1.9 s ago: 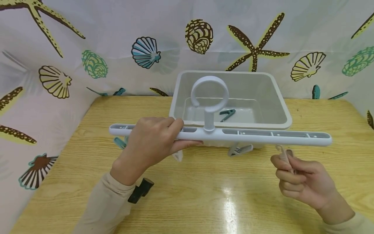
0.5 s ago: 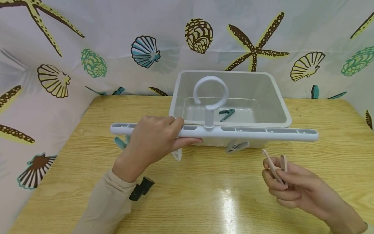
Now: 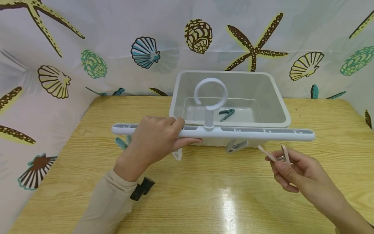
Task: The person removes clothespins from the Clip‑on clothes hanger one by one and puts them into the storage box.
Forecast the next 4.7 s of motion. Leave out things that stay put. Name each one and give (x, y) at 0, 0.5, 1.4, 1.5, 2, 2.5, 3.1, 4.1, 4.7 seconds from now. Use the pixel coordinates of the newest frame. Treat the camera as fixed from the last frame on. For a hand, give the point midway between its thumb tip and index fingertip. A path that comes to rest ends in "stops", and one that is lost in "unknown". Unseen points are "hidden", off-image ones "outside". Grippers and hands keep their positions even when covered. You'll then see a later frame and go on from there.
pink clothespin: (278, 157) (282, 151) (288, 130) (291, 124) (290, 121) (289, 120) (280, 110) (268, 106) (265, 107)
white clothespin: (178, 154) (178, 154) (179, 155) (179, 156) (184, 154) (188, 151) (188, 151) (187, 153) (187, 155)
right hand: (254, 158) (260, 152) (273, 131) (275, 131) (275, 126) (273, 124) (265, 115) (255, 110) (252, 112)

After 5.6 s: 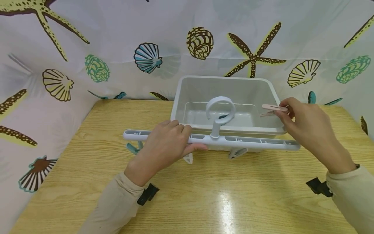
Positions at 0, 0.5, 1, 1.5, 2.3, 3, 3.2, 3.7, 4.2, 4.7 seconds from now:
pale blue clip-on clothes hanger: (214, 140) (216, 141) (216, 140) (217, 141) (217, 141) (216, 140) (216, 140) (216, 139) (220, 139) (223, 143)
pink clothespin: (274, 110) (271, 107) (262, 103) (256, 100) (256, 98) (238, 120) stops
gray clothespin: (238, 153) (239, 153) (240, 152) (242, 153) (238, 153) (237, 151) (238, 151) (239, 149) (249, 153) (249, 156)
white clothespin: (189, 159) (189, 159) (190, 158) (192, 159) (191, 160) (190, 160) (190, 160) (192, 158) (196, 157) (198, 159)
right hand: (259, 112) (256, 108) (247, 104) (241, 104) (243, 102) (244, 94) (240, 94) (241, 124) (234, 166) (227, 154)

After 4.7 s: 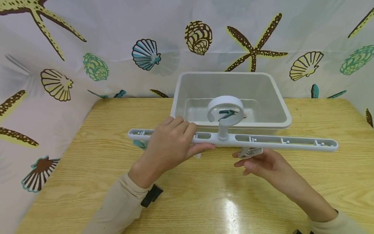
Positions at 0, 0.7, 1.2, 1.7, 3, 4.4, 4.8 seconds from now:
pale blue clip-on clothes hanger: (223, 140) (224, 144) (229, 153) (220, 142) (226, 150) (223, 146) (222, 145)
gray clothespin: (250, 153) (253, 154) (250, 169) (264, 154) (277, 161) (272, 163) (271, 163)
white clothespin: (198, 156) (197, 162) (196, 173) (191, 160) (193, 166) (194, 164) (195, 163)
left hand: (190, 140) (190, 146) (192, 153) (184, 141) (188, 148) stops
right hand: (227, 151) (227, 150) (228, 164) (249, 153) (254, 160) (252, 155) (252, 155)

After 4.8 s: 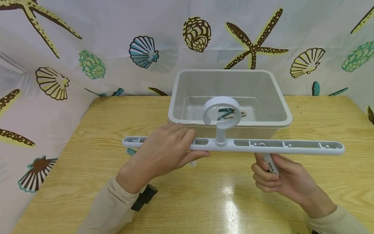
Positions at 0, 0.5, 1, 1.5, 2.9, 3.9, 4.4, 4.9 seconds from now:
pale blue clip-on clothes hanger: (221, 145) (218, 140) (215, 139) (212, 137) (215, 139) (216, 141) stops
gray clothespin: (270, 164) (263, 160) (255, 164) (254, 161) (284, 139) (288, 122) (286, 115) (286, 110)
white clothespin: (193, 163) (191, 160) (188, 159) (185, 157) (186, 160) (187, 161) stops
left hand: (185, 148) (183, 144) (180, 144) (180, 141) (182, 142) (182, 145) stops
right hand: (251, 155) (243, 155) (237, 160) (236, 159) (272, 139) (277, 124) (275, 119) (274, 113)

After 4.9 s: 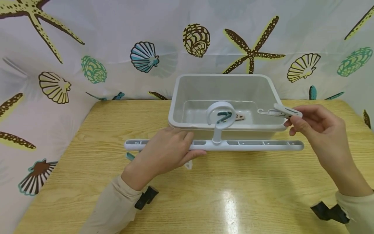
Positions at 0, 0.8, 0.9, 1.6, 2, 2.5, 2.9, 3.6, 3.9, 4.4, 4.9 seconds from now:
pale blue clip-on clothes hanger: (217, 145) (217, 145) (217, 146) (217, 147) (217, 147) (218, 148) (218, 147) (217, 146) (218, 145) (219, 146) (224, 150)
gray clothespin: (283, 112) (280, 106) (278, 106) (267, 105) (262, 102) hidden hidden hidden hidden hidden hidden
white clothespin: (189, 164) (188, 166) (189, 166) (189, 167) (189, 167) (190, 167) (190, 167) (190, 166) (191, 166) (192, 166) (196, 169)
right hand: (272, 116) (267, 107) (265, 107) (258, 105) (253, 102) (254, 105) (251, 113) (241, 123) (237, 129) (230, 138) (216, 149)

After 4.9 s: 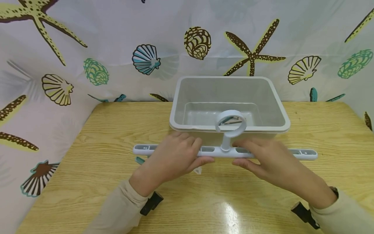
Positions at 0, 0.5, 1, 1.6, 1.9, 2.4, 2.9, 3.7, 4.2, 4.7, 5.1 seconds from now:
pale blue clip-on clothes hanger: (225, 152) (232, 153) (237, 149) (240, 152) (238, 154) (239, 155) (240, 157) (239, 157) (237, 160) (241, 156) (245, 153)
white clothespin: (198, 170) (202, 164) (206, 157) (206, 161) (201, 167) (195, 165) (196, 164) (196, 167) (196, 169) (196, 166) (201, 166)
left hand: (191, 153) (197, 157) (196, 179) (195, 162) (199, 165) (180, 160) (179, 161) (180, 163) (176, 167) (181, 160) (187, 164)
right hand: (218, 150) (221, 152) (227, 151) (228, 153) (227, 156) (226, 156) (227, 157) (227, 158) (224, 159) (228, 157) (232, 155)

